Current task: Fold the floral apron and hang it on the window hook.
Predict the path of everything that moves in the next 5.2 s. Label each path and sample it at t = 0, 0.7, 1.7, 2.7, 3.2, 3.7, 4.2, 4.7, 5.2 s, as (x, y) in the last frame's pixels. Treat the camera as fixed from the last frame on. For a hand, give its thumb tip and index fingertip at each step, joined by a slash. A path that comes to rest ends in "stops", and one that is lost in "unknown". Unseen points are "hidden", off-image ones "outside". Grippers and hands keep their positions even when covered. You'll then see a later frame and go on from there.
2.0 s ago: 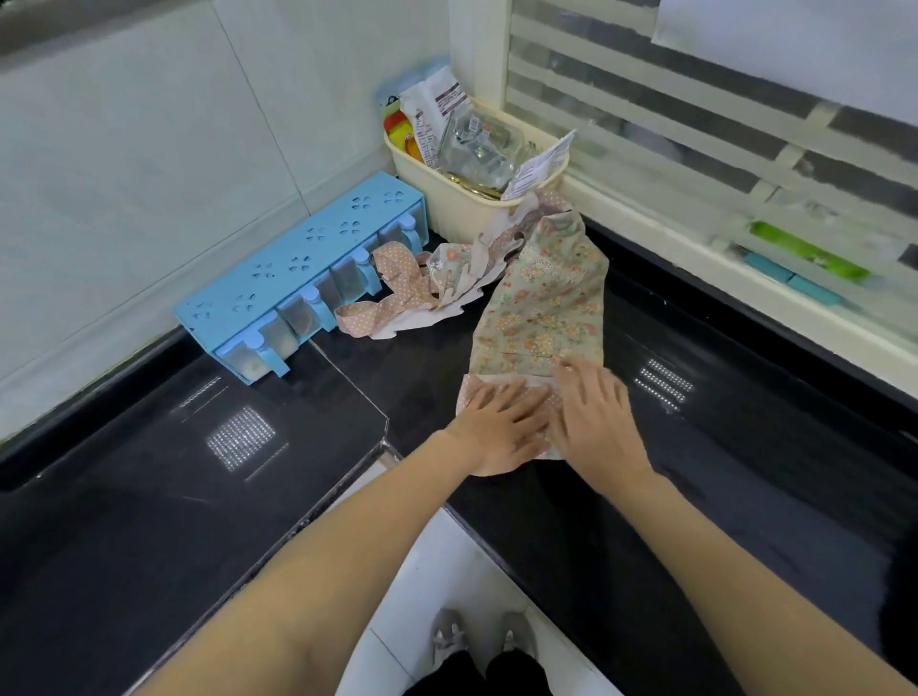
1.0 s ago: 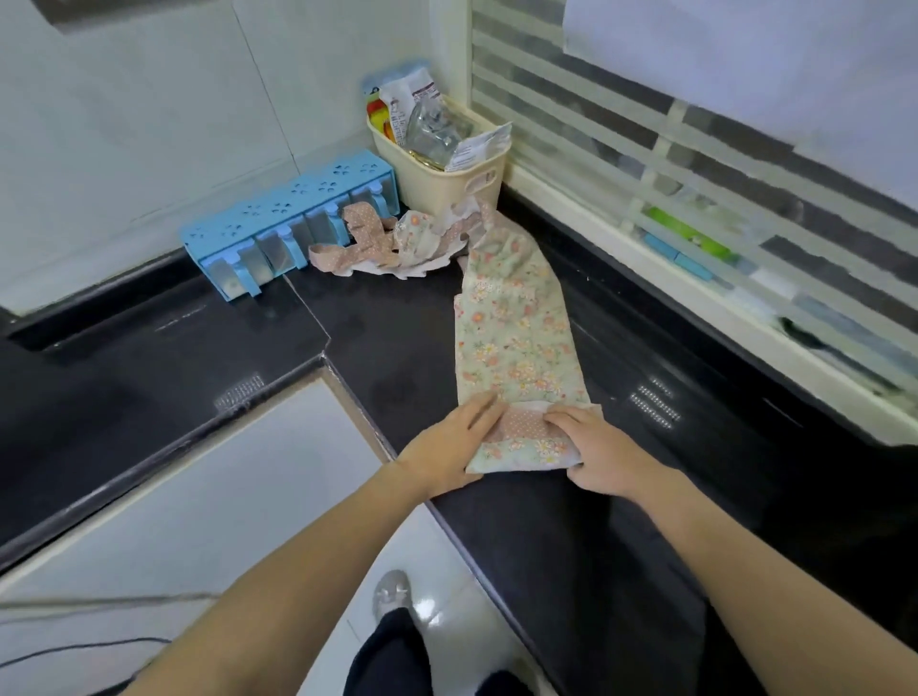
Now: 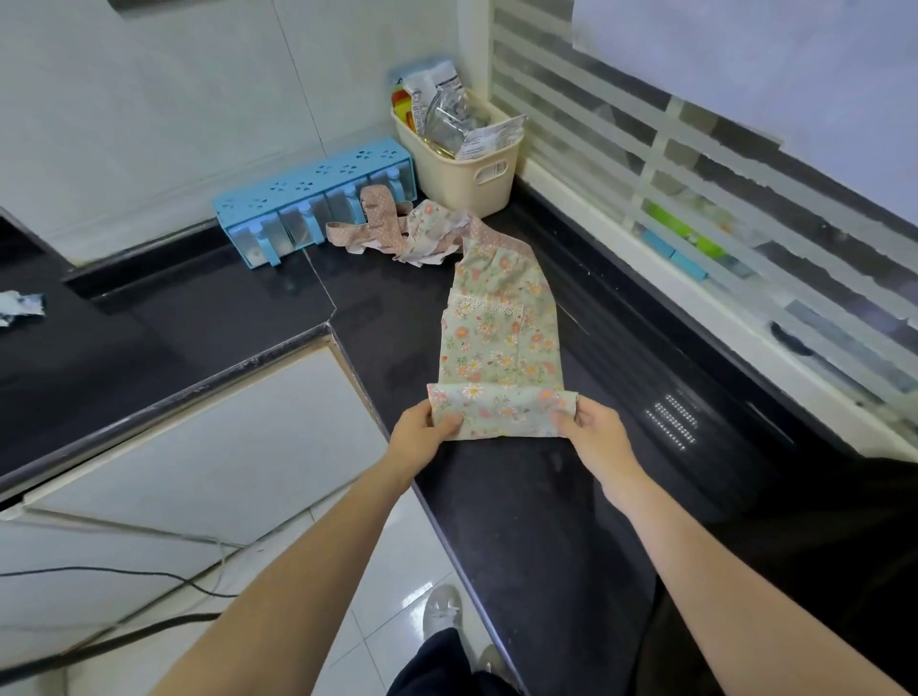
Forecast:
floral apron with pink straps: (498, 316) (494, 332) (500, 332) (498, 349) (485, 338) (469, 356) (491, 360) (484, 363) (472, 374)
left hand: (458, 415)/(457, 402) (454, 413)/(449, 432) (521, 455)/(508, 395) (456, 407)/(437, 409) (494, 454)/(496, 394) (491, 389)/(496, 353) (495, 386)/(505, 343) (485, 387)/(484, 357) (475, 477)/(465, 417)
right hand: (549, 415)/(539, 406) (563, 405)/(555, 422) (505, 464)/(518, 394) (545, 416)/(544, 445) (533, 404)/(562, 372) (514, 472)/(489, 413) (503, 481)/(483, 426) (482, 437)/(478, 428) (487, 465)/(498, 397)

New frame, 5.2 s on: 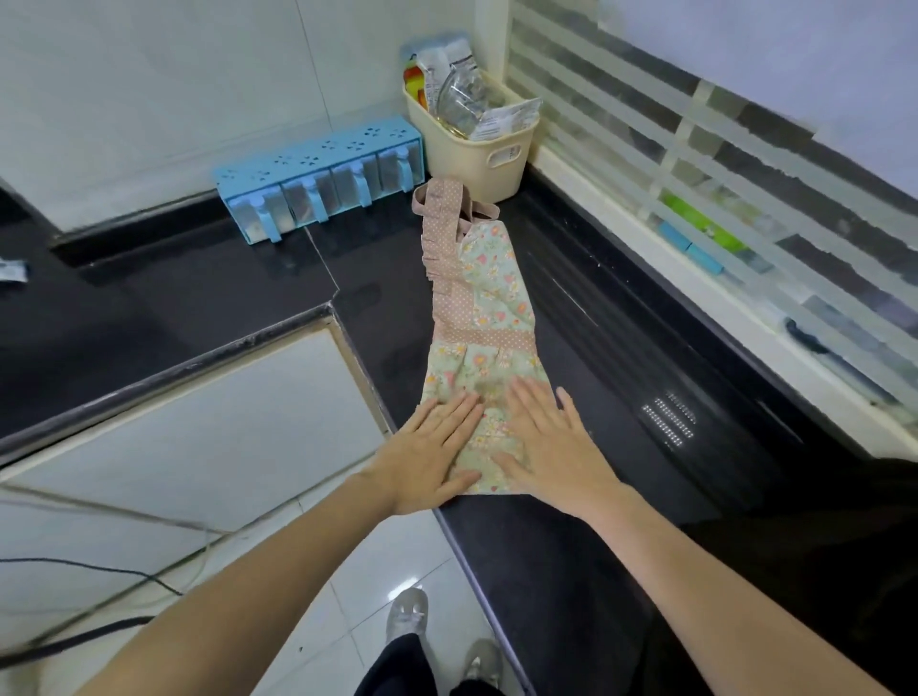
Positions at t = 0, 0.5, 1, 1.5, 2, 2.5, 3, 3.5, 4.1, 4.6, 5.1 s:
floral apron with pink straps: (483, 359) (485, 341) (484, 330) (477, 313) (499, 372) (506, 375) (508, 371) (513, 371) (511, 381) (508, 338) (506, 322)
left hand: (484, 465)/(474, 404) (424, 441)/(435, 406) (431, 381)/(403, 344) (498, 376)/(490, 338) (493, 426)/(494, 379) (519, 399)/(501, 352) (519, 402)/(515, 368) (482, 404)/(482, 390) (448, 483)/(480, 404) (475, 358)/(468, 356) (460, 399)/(505, 334)
right hand: (498, 453)/(509, 384) (541, 449)/(520, 411) (533, 365)/(546, 383) (495, 374)/(500, 337) (527, 361)/(528, 382) (536, 343)/(548, 342) (518, 340)/(518, 314) (507, 398)/(514, 407) (487, 487)/(486, 420) (519, 397)/(533, 400) (504, 353)/(513, 357)

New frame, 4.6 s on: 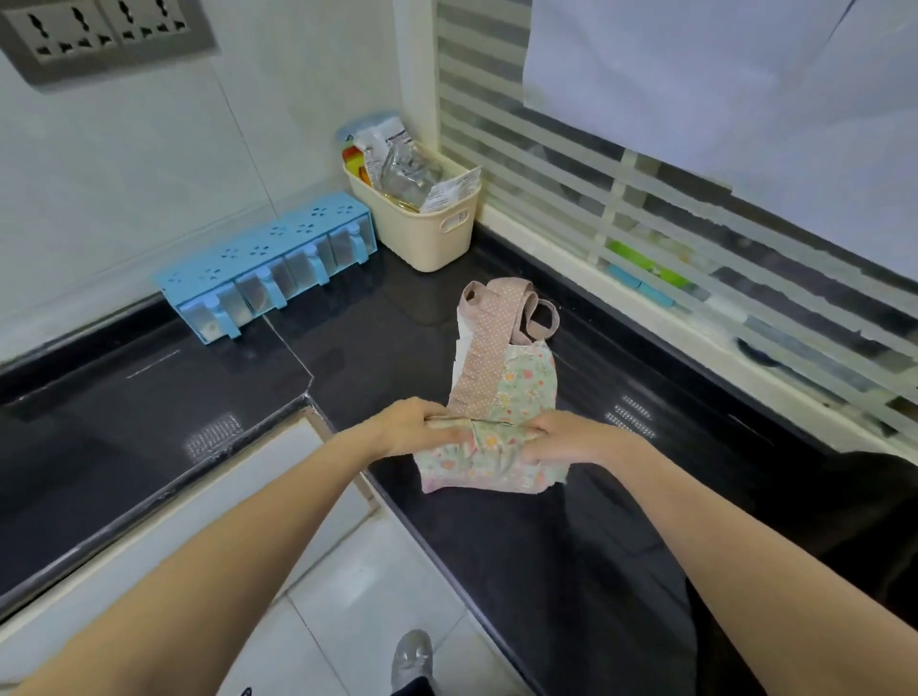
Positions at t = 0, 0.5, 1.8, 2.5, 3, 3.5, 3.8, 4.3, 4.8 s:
floral apron with pink straps: (499, 402) (490, 382) (493, 412) (496, 405) (492, 393) (484, 393) (486, 393) (500, 366) (498, 370)
left hand: (472, 429)/(462, 425) (459, 467)/(490, 393) (468, 359)/(458, 355) (502, 299)/(481, 308) (462, 308)/(469, 283) (468, 390)/(485, 386) (473, 389)/(479, 385) (481, 363)/(462, 357) (479, 346)/(458, 332)
right hand: (521, 459)/(535, 460) (496, 416)/(503, 416) (531, 372)/(537, 370) (504, 309)/(521, 292) (517, 307)/(521, 300) (524, 469)/(478, 395) (519, 460)/(492, 394) (506, 379)/(507, 376) (503, 352)/(539, 349)

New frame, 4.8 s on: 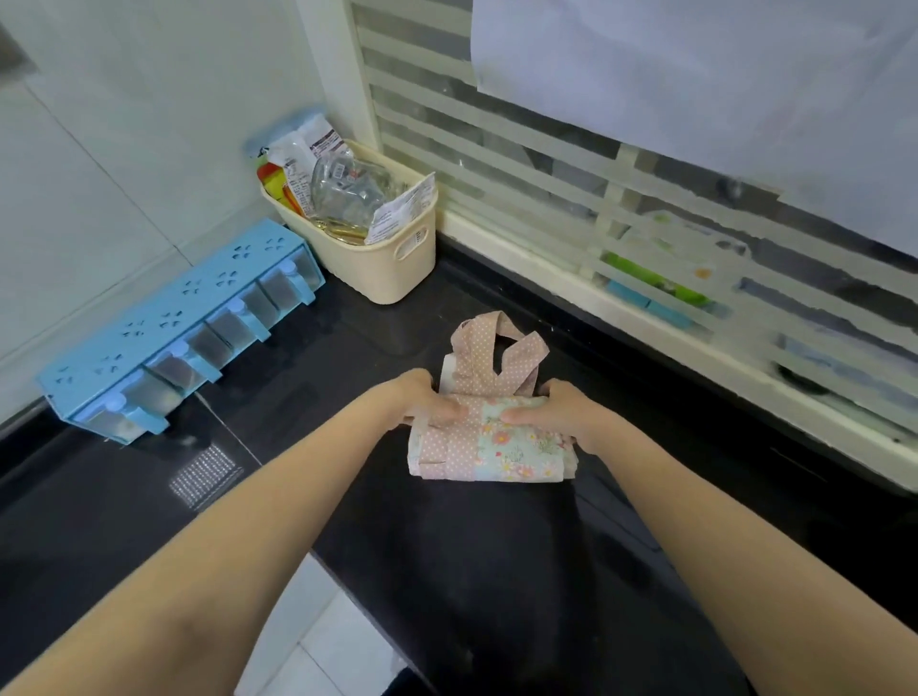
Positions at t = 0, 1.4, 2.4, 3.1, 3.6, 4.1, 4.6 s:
floral apron with pink straps: (492, 428) (488, 359) (555, 223) (559, 121) (583, 57) (489, 11) outside
left hand: (465, 406)/(437, 382) (478, 345)/(451, 325) (479, 198)/(462, 171) (475, 119)/(458, 116) (456, 46)/(484, 14) (417, 22)/(431, 39) outside
right hand: (496, 413)/(536, 389) (551, 328)/(561, 303) (670, 312)/(659, 309) (623, 246)/(656, 244) (681, 92)/(631, 118) (646, 189)/(632, 117) (745, 113)/(754, 31)

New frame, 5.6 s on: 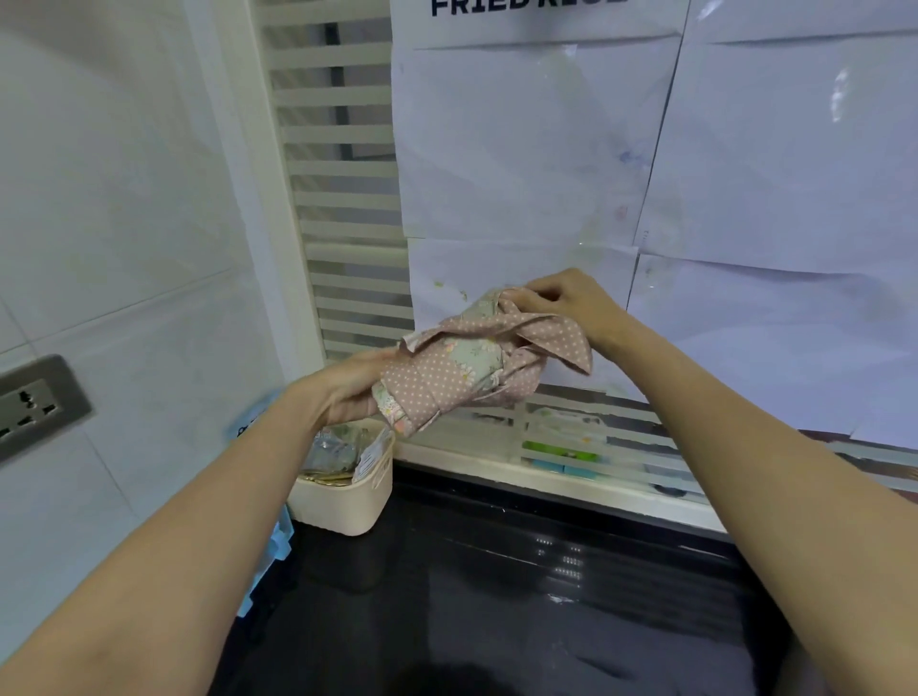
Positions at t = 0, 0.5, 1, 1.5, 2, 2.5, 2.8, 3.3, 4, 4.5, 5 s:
floral apron with pink straps: (473, 362) (472, 414) (477, 387) (472, 344) (538, 399) (576, 470) (589, 498) (584, 450) (563, 458) (537, 455) (560, 401)
left hand: (420, 364)/(434, 362) (460, 395)/(460, 408) (457, 381)/(462, 369) (444, 345)/(456, 342) (485, 358)/(474, 328) (545, 396)/(566, 367) (552, 423)/(559, 408) (528, 424)/(516, 419) (520, 420)/(518, 416) (505, 429)/(513, 420) (515, 397)/(534, 396)
right hand: (504, 295)/(517, 323) (493, 371)/(507, 356) (620, 327)/(616, 321) (538, 316)/(530, 301) (547, 365)/(550, 360) (553, 439)/(550, 414) (559, 461)/(551, 437) (560, 418)/(556, 401) (566, 396)/(566, 382) (556, 386)/(547, 377) (584, 346)/(589, 339)

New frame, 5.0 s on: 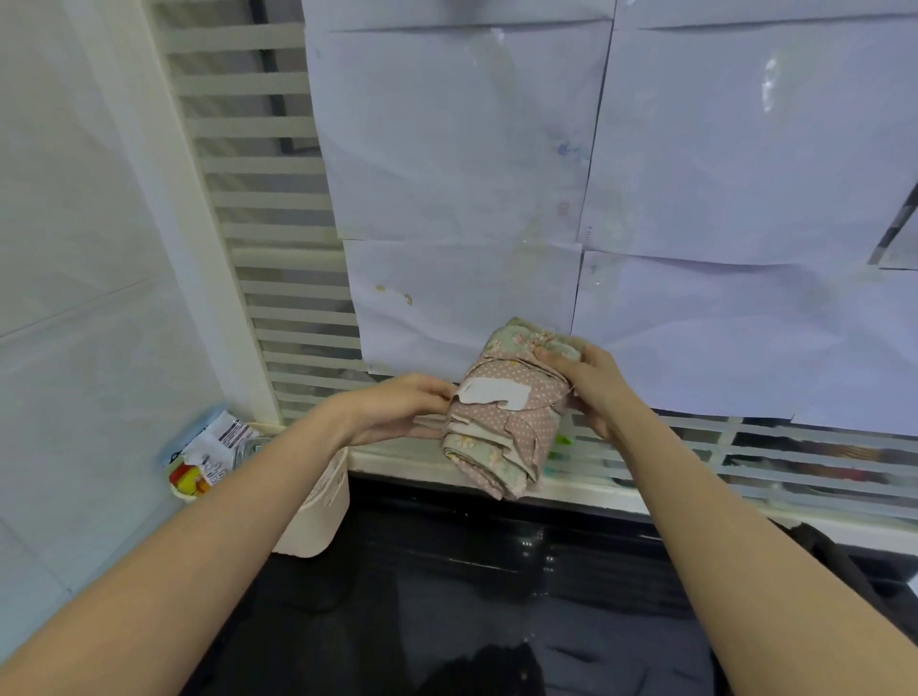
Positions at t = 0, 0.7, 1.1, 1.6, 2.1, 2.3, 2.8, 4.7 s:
floral apron with pink straps: (509, 409) (456, 371) (426, 397) (443, 381) (458, 373) (449, 395) (447, 353) outside
left hand: (462, 409)/(482, 405) (429, 333)/(459, 341) (420, 335)/(427, 341) (419, 305)/(405, 309) (439, 372)/(423, 347) (428, 391)/(426, 366) (422, 340)/(411, 320) outside
right hand: (531, 350)/(536, 341) (485, 362)/(474, 309) (469, 408)/(487, 392) (483, 344)/(503, 335) (464, 309)/(483, 315) (485, 281)/(486, 284) (456, 313)/(481, 321) outside

